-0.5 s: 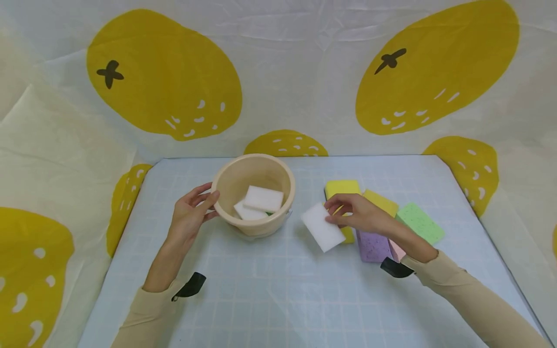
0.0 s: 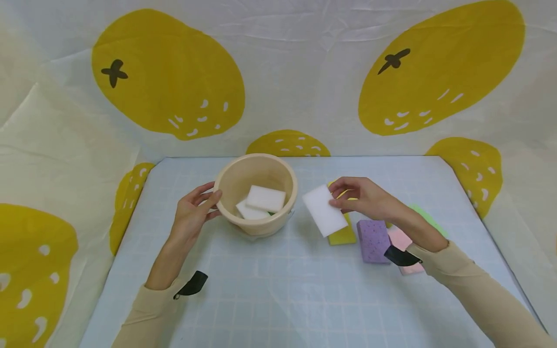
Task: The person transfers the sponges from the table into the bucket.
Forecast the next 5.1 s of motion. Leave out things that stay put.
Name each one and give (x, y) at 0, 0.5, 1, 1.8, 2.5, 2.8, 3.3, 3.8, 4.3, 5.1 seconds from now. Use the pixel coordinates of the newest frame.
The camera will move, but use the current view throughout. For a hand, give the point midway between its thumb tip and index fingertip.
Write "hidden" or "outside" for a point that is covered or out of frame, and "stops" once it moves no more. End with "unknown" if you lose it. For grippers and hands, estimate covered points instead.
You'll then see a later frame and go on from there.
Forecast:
white sponge: (325, 211) (308, 193) (285, 177) (261, 182) (267, 194) stops
right hand: (330, 202) (315, 183) (291, 167) (263, 172) (261, 179) (262, 177) (276, 171) (299, 171) (327, 179) (343, 200)

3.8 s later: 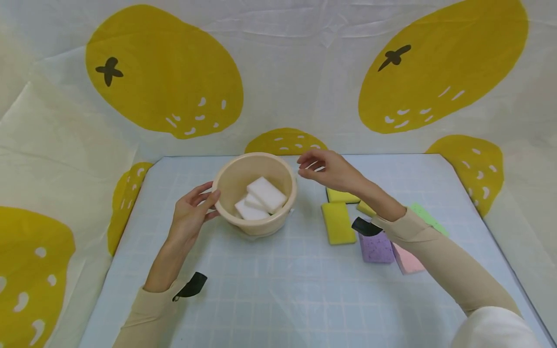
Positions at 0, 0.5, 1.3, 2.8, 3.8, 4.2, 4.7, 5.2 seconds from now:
yellow sponge: (339, 223) (339, 223) (339, 223) (336, 220) (341, 202) (340, 190) (324, 176) (294, 174)
right hand: (298, 170) (326, 178) (343, 199) (338, 209) (346, 190) (346, 177) (330, 162) (299, 157)

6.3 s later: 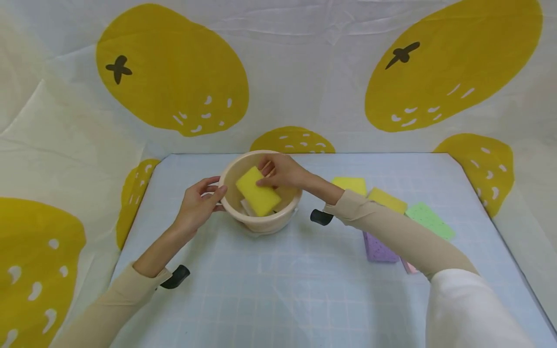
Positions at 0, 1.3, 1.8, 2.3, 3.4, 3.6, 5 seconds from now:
right hand: (257, 177) (262, 176) (286, 163) (316, 161) (347, 178) stops

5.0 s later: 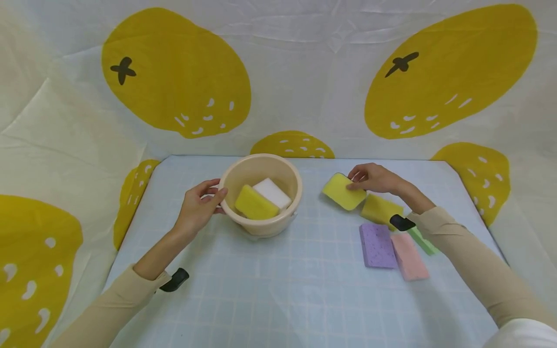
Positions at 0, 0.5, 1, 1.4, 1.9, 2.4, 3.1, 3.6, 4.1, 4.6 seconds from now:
yellow sponge with dark scouring pad: (345, 191) (342, 182) (334, 167) (320, 159) (291, 163) (274, 166) (262, 180) stops
right hand: (349, 184) (349, 174) (344, 162) (330, 154) (299, 157) (280, 161) (268, 171) (269, 175) (273, 168) (294, 163)

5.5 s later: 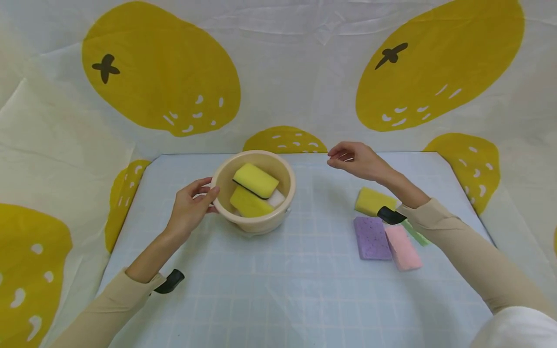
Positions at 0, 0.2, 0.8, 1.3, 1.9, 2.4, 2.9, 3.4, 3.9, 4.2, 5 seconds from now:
dull yellow sponge: (374, 203) (374, 203) (374, 203) (374, 203) (375, 203) (375, 204) (379, 203) (374, 193) (365, 181) (357, 174) (326, 159)
right hand: (329, 161) (339, 163) (361, 174) (371, 186) (373, 194) (374, 196) (379, 192) (379, 182) (373, 168) (367, 160) (335, 144)

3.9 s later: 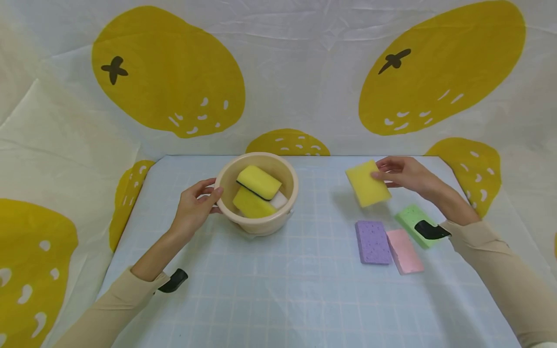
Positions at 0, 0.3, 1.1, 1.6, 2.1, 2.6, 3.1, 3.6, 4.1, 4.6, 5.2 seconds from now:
dull yellow sponge: (368, 184) (361, 176) (330, 161) (299, 162) (273, 173) (254, 189) (247, 199) stops
right hand: (375, 171) (369, 163) (338, 147) (306, 149) (278, 160) (257, 176) (245, 191) (247, 189) (268, 179) (299, 173) (330, 179)

